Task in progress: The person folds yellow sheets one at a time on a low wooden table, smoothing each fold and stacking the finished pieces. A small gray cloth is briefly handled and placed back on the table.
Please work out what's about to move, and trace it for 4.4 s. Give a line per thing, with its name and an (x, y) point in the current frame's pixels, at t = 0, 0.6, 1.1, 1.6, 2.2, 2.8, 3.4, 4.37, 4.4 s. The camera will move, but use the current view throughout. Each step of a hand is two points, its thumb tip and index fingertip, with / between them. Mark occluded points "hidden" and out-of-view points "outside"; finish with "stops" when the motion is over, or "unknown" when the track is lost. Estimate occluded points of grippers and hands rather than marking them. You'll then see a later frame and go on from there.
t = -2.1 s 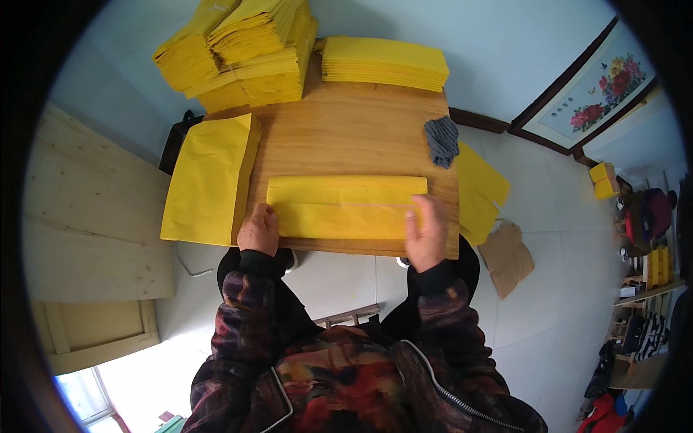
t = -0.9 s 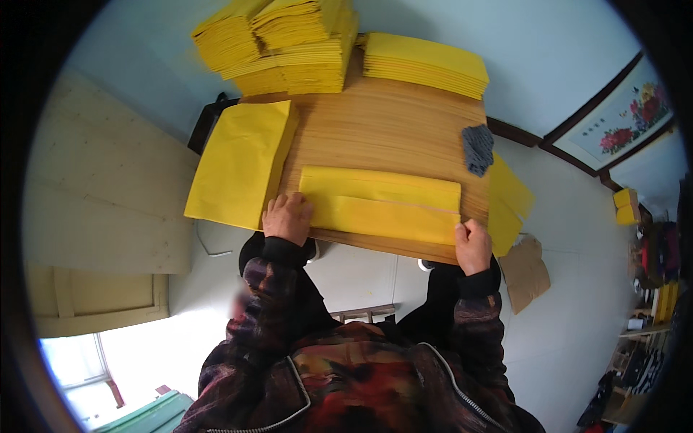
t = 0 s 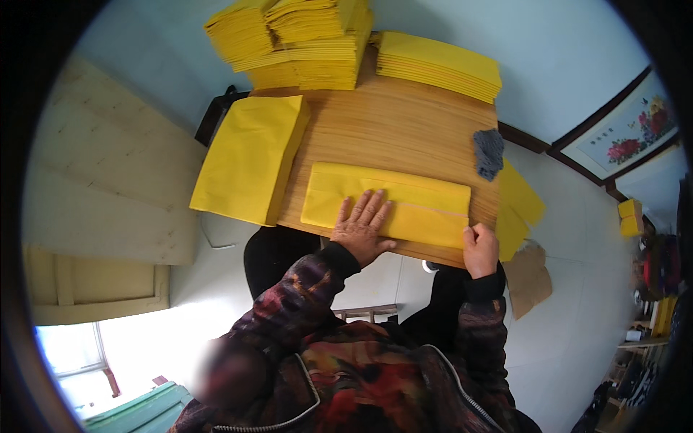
left hand: (393, 245)/(387, 202) (397, 234)/(386, 192) (395, 224)/(389, 188) (395, 212)/(392, 187) (394, 209)/(392, 188) (401, 207)/(396, 187) (391, 200)/(393, 184) stops
right hand: (465, 227)/(471, 237) (464, 227)/(469, 236) (464, 226)/(469, 235) (463, 226)/(469, 233) (399, 220)/(403, 200) (412, 206)/(414, 187) (398, 210)/(400, 189) (397, 219)/(407, 190) (397, 219)/(407, 190)

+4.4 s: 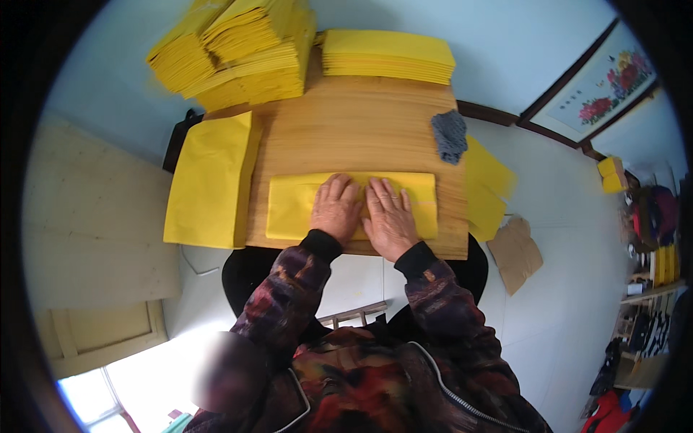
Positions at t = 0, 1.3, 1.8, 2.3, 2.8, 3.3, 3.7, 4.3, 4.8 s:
left hand: (357, 202)/(355, 185) (308, 206)/(286, 180) (306, 204)/(283, 177) (326, 246)/(312, 208) (312, 257)/(309, 221) (295, 250)/(293, 217) (332, 258)/(329, 221) (288, 253)/(279, 220) (308, 262)/(298, 228)
right hand: (365, 219)/(370, 188) (343, 209)/(364, 174) (387, 213)/(410, 177) (381, 218)/(399, 182) (356, 271)/(363, 231) (408, 266)/(425, 227) (381, 265)/(397, 224) (379, 265)/(392, 223) (380, 257)/(391, 222)

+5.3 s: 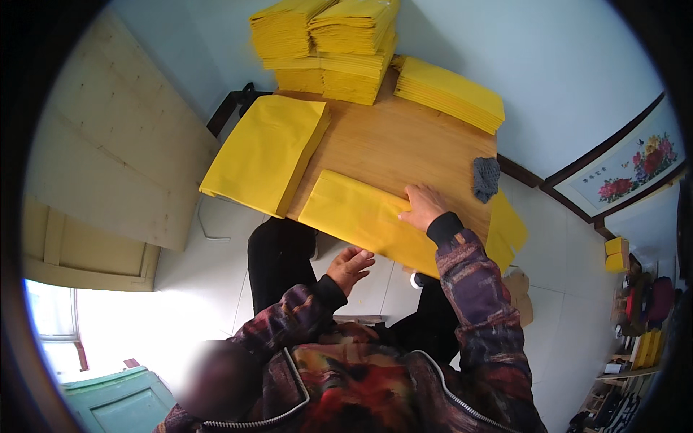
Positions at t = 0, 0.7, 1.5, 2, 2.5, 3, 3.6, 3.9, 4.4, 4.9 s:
folded yellow paper sheets: (379, 220) (398, 151) (400, 175) (381, 212) (378, 219) (379, 221) (395, 234) (399, 235) (429, 208) (462, 87)
left hand: (363, 251)/(364, 252) (377, 184)/(382, 168) (386, 187)/(387, 185) (383, 221)/(379, 213) (375, 233)/(382, 235) (326, 229)/(326, 227) (333, 203)/(317, 194) (334, 211)/(323, 198) (351, 197)/(339, 193) (397, 66)/(390, 47)
right hand: (403, 215)/(411, 196) (431, 183)/(437, 170) (407, 199)/(407, 189) (406, 221)/(407, 208) (449, 266)/(449, 269) (425, 272)/(422, 272) (445, 279)/(448, 278) (452, 278)/(464, 268) (497, 238)/(503, 233) (516, 117)/(519, 111)

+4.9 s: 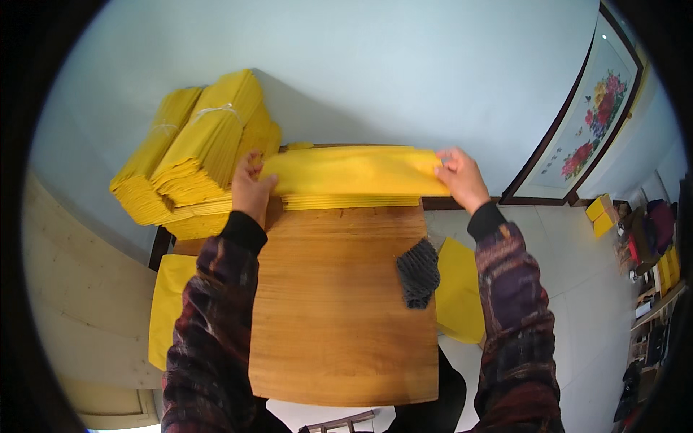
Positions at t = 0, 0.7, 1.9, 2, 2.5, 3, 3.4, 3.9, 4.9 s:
left hand: (272, 178)/(258, 155) (286, 168)/(282, 159) (322, 152)/(315, 138) (320, 152)/(311, 142) (319, 161)/(312, 150) (320, 169)/(311, 155) (313, 155)/(309, 141) (296, 414)/(300, 401) (215, 389)/(211, 383)
right hand: (437, 171)/(438, 160) (416, 159)/(420, 152) (384, 152)/(388, 140) (381, 156)/(385, 142) (380, 162)/(387, 147) (378, 167)/(385, 154) (395, 165)/(400, 152) (414, 288)/(416, 281) (249, 380)/(239, 368)

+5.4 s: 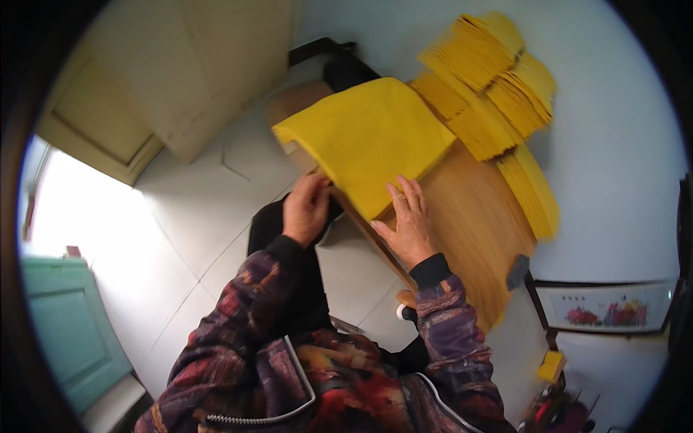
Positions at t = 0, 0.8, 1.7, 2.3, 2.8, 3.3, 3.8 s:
small gray cloth: (518, 272) (517, 268) (517, 268) (522, 265) (469, 268) (473, 267) (507, 297)
left hand: (321, 189)/(321, 181) (305, 181)/(305, 173) (312, 183)/(314, 176) (304, 180)/(306, 174) (363, 249)/(371, 248) (445, 289)/(456, 279) (494, 276)/(496, 264)
right hand: (379, 222)/(392, 188) (508, 277)/(513, 277) (509, 279)/(517, 275) (529, 263)/(522, 264) (474, 291)/(483, 277) (482, 274)/(489, 274) (515, 293)/(518, 279)

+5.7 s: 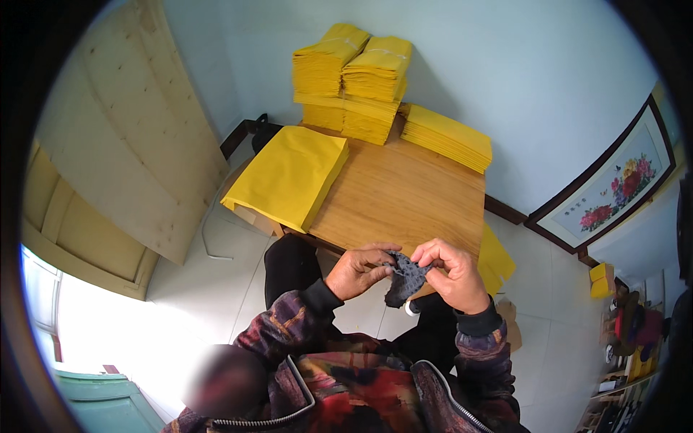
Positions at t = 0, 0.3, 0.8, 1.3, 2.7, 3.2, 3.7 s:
small gray cloth: (405, 277) (398, 266) (407, 260) (409, 220) (396, 226) (401, 228) (393, 223)
left hand: (390, 272)/(393, 266) (384, 255)/(390, 248) (391, 235)/(398, 227) (388, 244)/(402, 230) (382, 251)/(389, 233) (391, 219)/(387, 215) (389, 222)/(386, 216)
right hand: (428, 270)/(424, 264) (435, 263)/(434, 257) (447, 244)/(444, 235) (429, 252)/(426, 250) (405, 245)/(403, 230) (410, 227)/(416, 219) (386, 249)/(396, 219)

